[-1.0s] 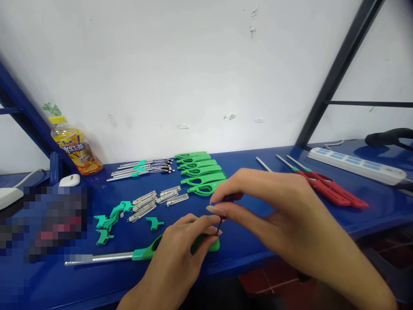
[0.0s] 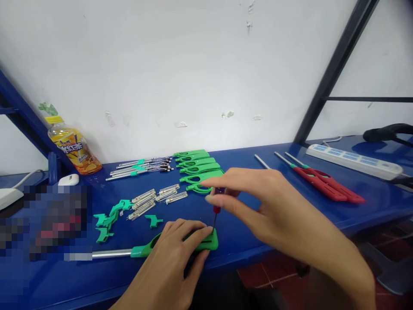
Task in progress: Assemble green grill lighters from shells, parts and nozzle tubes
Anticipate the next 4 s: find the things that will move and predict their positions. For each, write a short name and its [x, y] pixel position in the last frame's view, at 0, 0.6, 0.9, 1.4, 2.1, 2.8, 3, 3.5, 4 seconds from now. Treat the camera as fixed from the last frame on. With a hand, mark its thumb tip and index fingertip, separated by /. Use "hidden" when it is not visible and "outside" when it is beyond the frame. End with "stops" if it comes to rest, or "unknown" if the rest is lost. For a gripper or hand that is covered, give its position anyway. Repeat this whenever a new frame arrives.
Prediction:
small screwdriver with red and clear handle: [216, 211] [198, 205] [199, 201] [200, 204] [201, 203] [202, 205] [199, 205] [202, 203] [201, 207]
green grill lighter: [154, 247] [145, 248] [140, 247] stops
left hand: [200, 246]/[216, 230] [193, 240]/[206, 226] [191, 234]/[201, 222] [190, 231]/[200, 214] [191, 233]/[201, 218] [192, 232]/[202, 221] [192, 233]/[202, 225] [191, 232]/[202, 221] [191, 233]/[202, 221]
right hand: [210, 196]/[200, 191] [182, 207]/[184, 213] [197, 175]/[195, 190] [190, 192]/[194, 195] [194, 187]/[190, 193] [189, 197]/[195, 191] [198, 178]/[187, 197] [190, 189]/[202, 184] [196, 195]/[206, 191]

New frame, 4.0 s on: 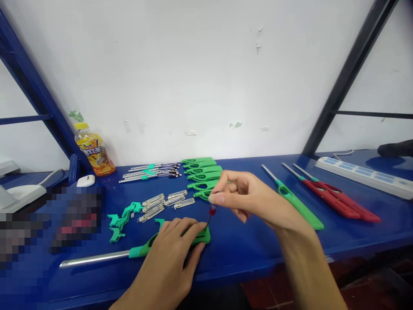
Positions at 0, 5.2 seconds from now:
small screwdriver with red and clear handle: [212, 213] [196, 220]
green grill lighter: [150, 245] [169, 188]
left hand: [198, 239]/[210, 228] [169, 226]/[185, 198]
right hand: [208, 201]/[216, 198] [181, 185]/[175, 183]

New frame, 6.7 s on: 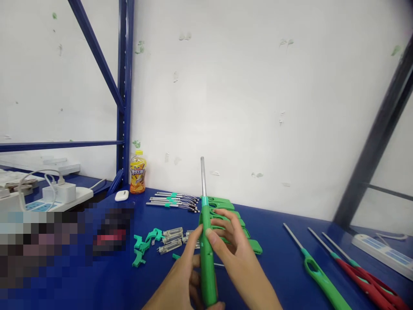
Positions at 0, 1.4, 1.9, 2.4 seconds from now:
green grill lighter: [206, 232] [204, 238] [210, 241] [207, 241]
left hand: outside/[201, 227] [211, 298]/[213, 226] [208, 282]/[210, 224] [177, 249]/[209, 249]
right hand: [209, 228]/[212, 214] [177, 305]/[196, 215] outside/[198, 213] [193, 246]/[197, 213]

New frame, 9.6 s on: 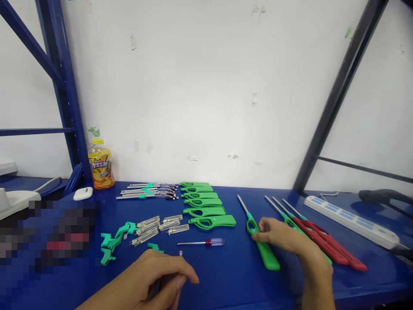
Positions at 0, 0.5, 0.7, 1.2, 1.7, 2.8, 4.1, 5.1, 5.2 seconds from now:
green grill lighter: [255, 231] [273, 232] [282, 233] stops
green lighter shell half, hollow side: [212, 223] [212, 223] [212, 223] [211, 226] [211, 224] [180, 274] [187, 272] [176, 274] [177, 273]
green lighter shell half, cover side: hidden hidden [215, 219] [214, 223] [214, 221] [186, 260] [253, 232] stops
metal nozzle tube with wires: [145, 196] [145, 196] [145, 196] [144, 197] [143, 197] hidden [174, 249] [141, 269] [139, 268]
right hand: [255, 237]/[263, 235] [251, 215]/[254, 217] [223, 229]/[222, 224] [223, 231]/[229, 228] [221, 228]/[234, 226] [206, 263]/[216, 255] [204, 254]/[198, 248] [183, 273]/[180, 271] [183, 276]/[179, 273]

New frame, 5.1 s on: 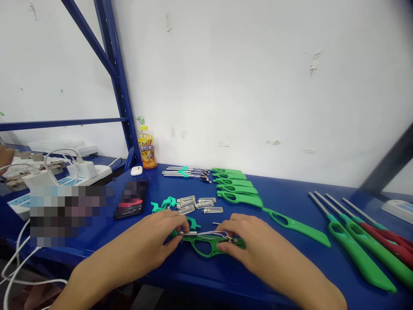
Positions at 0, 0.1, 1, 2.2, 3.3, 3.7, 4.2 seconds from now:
green lighter shell half, hollow side: [213, 245] [214, 245] [217, 253] [220, 262] [219, 263] [220, 261] [219, 253]
metal nozzle tube with wires: [187, 233] [185, 232] [191, 243] [189, 249] [189, 251] [190, 251] [192, 244]
left hand: [181, 235]/[187, 238] [178, 234]/[184, 238] [185, 240]/[186, 250] [182, 244]/[188, 258] [181, 247]/[181, 265] [180, 245]/[185, 263] [180, 242]/[192, 246]
right hand: [219, 247]/[216, 244] [219, 249]/[215, 245] [227, 260]/[216, 242] [240, 276]/[225, 259] [239, 273]/[223, 258] [239, 272]/[224, 256] [234, 268]/[231, 257]

